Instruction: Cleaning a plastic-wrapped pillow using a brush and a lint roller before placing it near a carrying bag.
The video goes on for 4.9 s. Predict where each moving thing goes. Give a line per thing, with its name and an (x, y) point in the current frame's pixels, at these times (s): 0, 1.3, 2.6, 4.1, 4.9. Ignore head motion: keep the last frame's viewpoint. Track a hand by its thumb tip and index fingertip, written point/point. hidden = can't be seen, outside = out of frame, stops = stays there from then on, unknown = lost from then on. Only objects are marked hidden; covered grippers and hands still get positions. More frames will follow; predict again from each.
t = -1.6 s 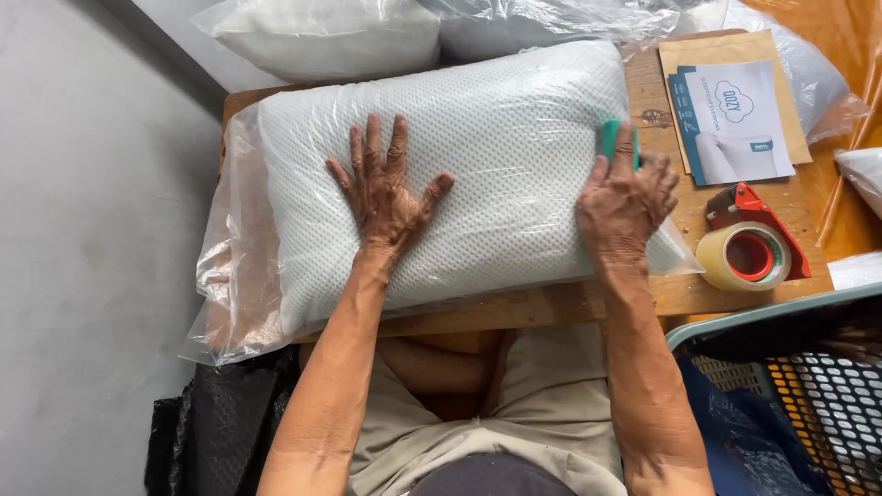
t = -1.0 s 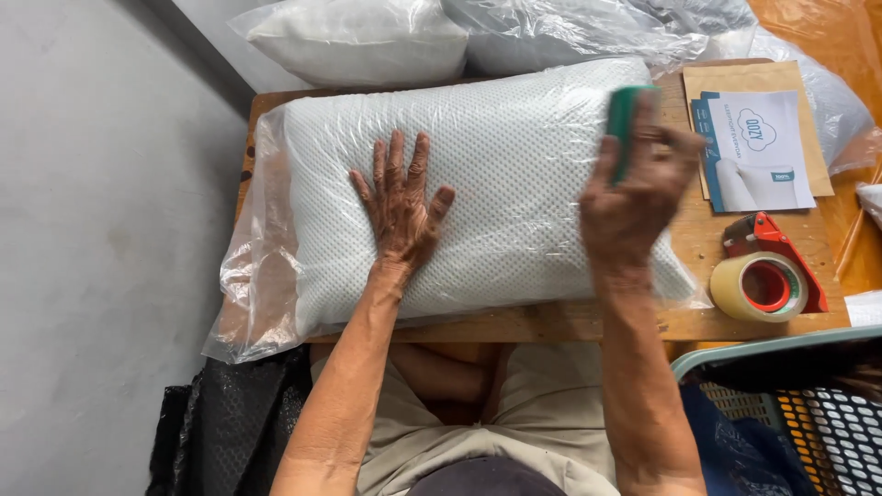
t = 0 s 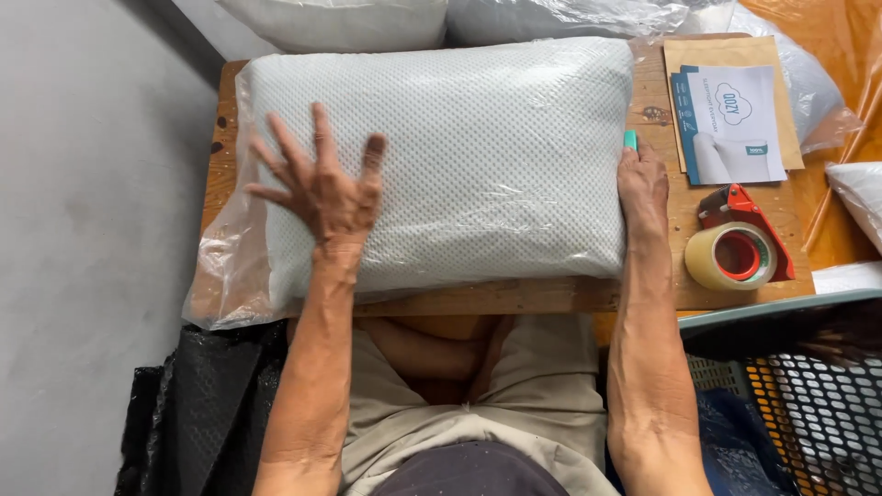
white plastic-wrapped pillow: (438, 168) (437, 200) (433, 206) (428, 209) (435, 207)
green cleaning brush: (631, 152) (549, 102) (532, 81) (545, 90) (638, 251)
left hand: (381, 136)/(317, 101) (496, 235)/(436, 138) (496, 243)/(429, 145) (494, 250)/(426, 155) (498, 242)/(425, 145)
right hand: (631, 151)/(634, 136) (529, 103)/(547, 68) (531, 76)/(534, 88) (570, 85)/(559, 95) (644, 250)/(650, 276)

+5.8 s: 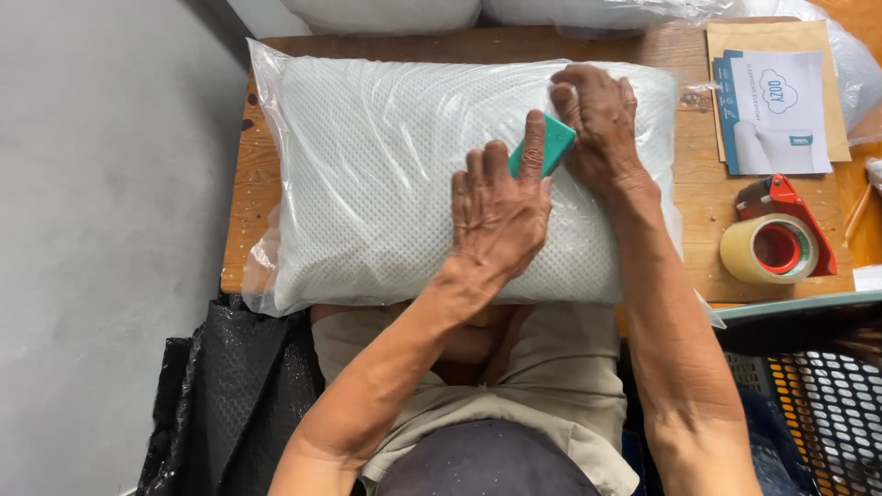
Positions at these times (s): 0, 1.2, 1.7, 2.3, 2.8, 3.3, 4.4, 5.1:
green cleaning brush: (540, 149) (553, 183) (299, 168) (434, 186) (312, 208) (261, 234) (240, 258) (301, 264)
left hand: (550, 182)/(536, 117) (567, 212)/(562, 157) (315, 178)/(273, 150) (454, 212)/(414, 166) (336, 218)/(291, 187) (279, 241)/(233, 219) (252, 268)/(207, 257) (325, 266)/(267, 255)
right hand: (561, 87)/(555, 84) (561, 112)/(555, 91) (555, 111)/(548, 89) (561, 111)/(553, 89) stops

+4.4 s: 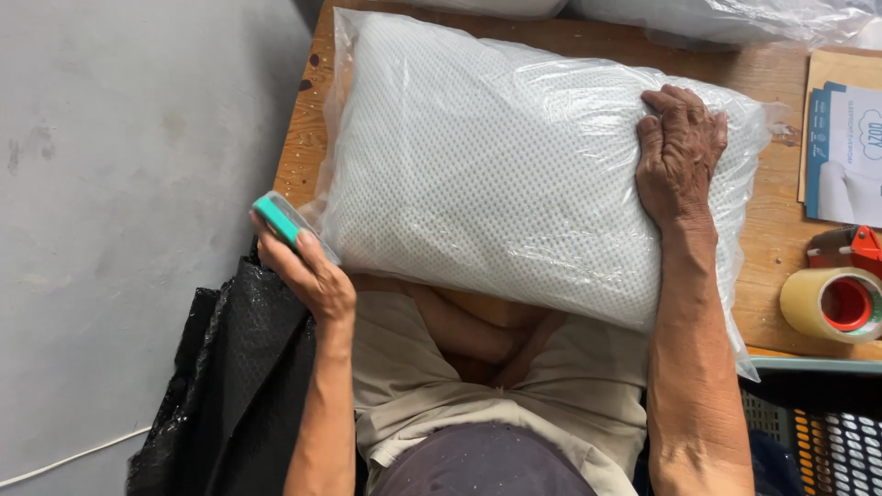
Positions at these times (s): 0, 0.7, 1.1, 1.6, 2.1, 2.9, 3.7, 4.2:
white plastic-wrapped pillow: (537, 172) (540, 172) (534, 173) (539, 175) (549, 178) (543, 176) (536, 178) (546, 190)
green cleaning brush: (287, 225) (345, 240) (286, 176) (606, 123) (357, 112) (455, 36) (607, 38) hidden
left hand: (298, 237)/(254, 219) (367, 246)/(313, 225) (295, 183)/(259, 158) (608, 155)/(616, 97) (365, 99)/(363, 129) (457, 50)/(445, 23) (616, 47)/(595, 55) (412, 43)/(408, 48)
right hand: (646, 122)/(642, 99) (648, 121)/(643, 98) (644, 127)/(641, 102) (672, 129)/(672, 97) (657, 128)/(651, 103) (657, 132)/(651, 106) (648, 135)/(642, 110) (646, 136)/(639, 112)

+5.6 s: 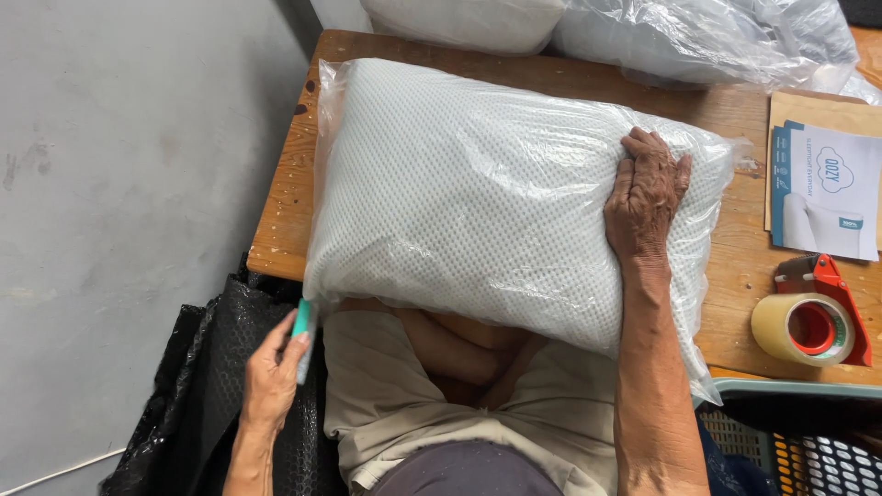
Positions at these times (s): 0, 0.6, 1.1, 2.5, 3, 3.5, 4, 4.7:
green cleaning brush: (303, 335) (303, 202) (330, 161) (269, 259) (427, 246) (705, 175) (478, 89) (802, 164)
left hand: (305, 337)/(297, 311) (309, 208)/(291, 186) (331, 169)/(328, 145) (283, 266)/(252, 244) (436, 261)/(382, 192) (466, 259)/(444, 185) (467, 289)/(438, 227) (470, 271)/(436, 209)
right hand: (626, 159)/(621, 142) (626, 160)/(623, 142) (629, 163)/(620, 146) (631, 158)/(625, 140) (426, 304)/(402, 252) (692, 190)/(717, 159) (486, 107)/(475, 75) (834, 154)/(837, 155)

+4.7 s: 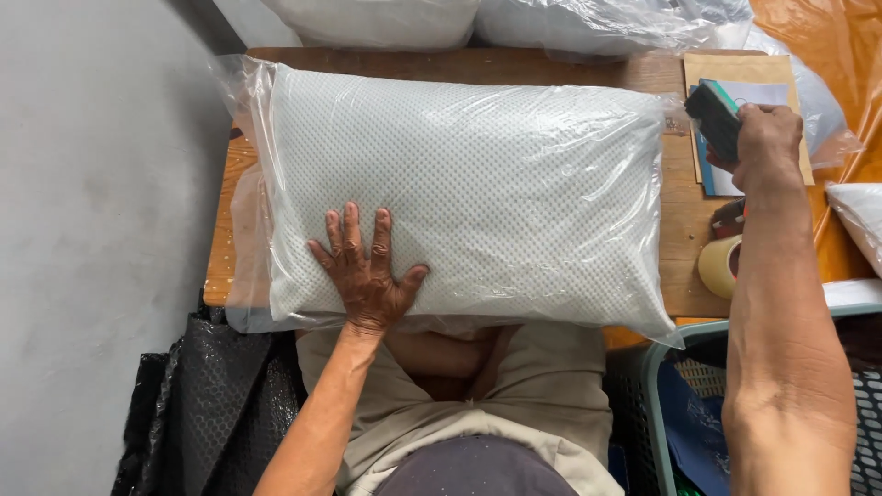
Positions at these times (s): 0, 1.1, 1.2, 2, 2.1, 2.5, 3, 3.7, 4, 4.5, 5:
white plastic-wrapped pillow: (466, 200) (466, 193) (470, 193) (466, 180) (465, 179) (467, 175) (463, 181) (436, 172) stops
green cleaning brush: (717, 118) (759, 139) (742, 147) (749, 157) stops
left hand: (426, 268)/(382, 213) (424, 233)/(378, 182) (424, 234)/(379, 184) (352, 188)/(293, 150) (350, 185)/(294, 147) (346, 187)/(290, 146) (409, 184)/(363, 134) (495, 211)/(456, 151) (496, 210)/(455, 147) (716, 402)/(752, 355) outside
right hand: (741, 105)/(744, 105) (744, 160)/(781, 143) (728, 162)/(763, 147) (596, 112)/(631, 98) (591, 111)/(627, 98) (598, 122)/(636, 104) (575, 207)/(615, 166) (591, 243)/(640, 206) (697, 339)/(740, 320) outside outside

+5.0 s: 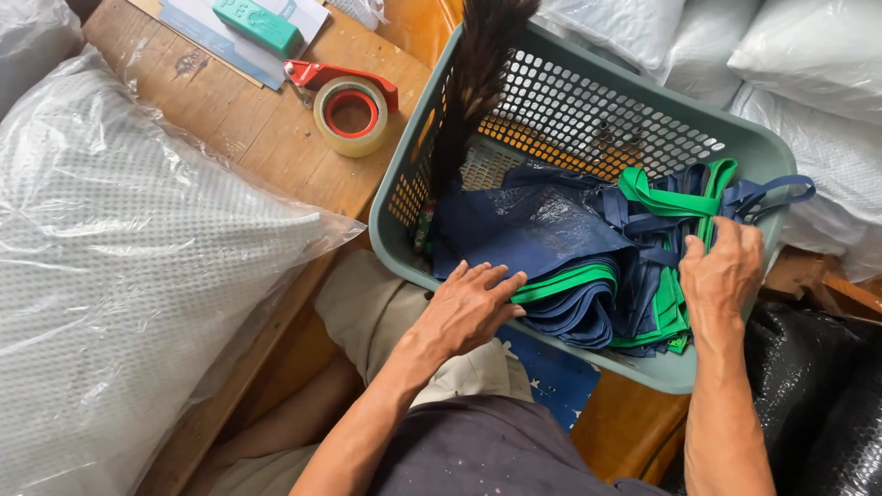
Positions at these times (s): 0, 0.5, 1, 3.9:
navy zippered carrying bag: (537, 227) (547, 228) (619, 249) (79, 319)
left hand: (519, 312)/(522, 276) (520, 293)/(520, 269) (455, 266)/(449, 242) outside
right hand: (692, 239)/(719, 218) (646, 224)/(633, 219) (747, 211)/(734, 226) (331, 82)/(332, 119)

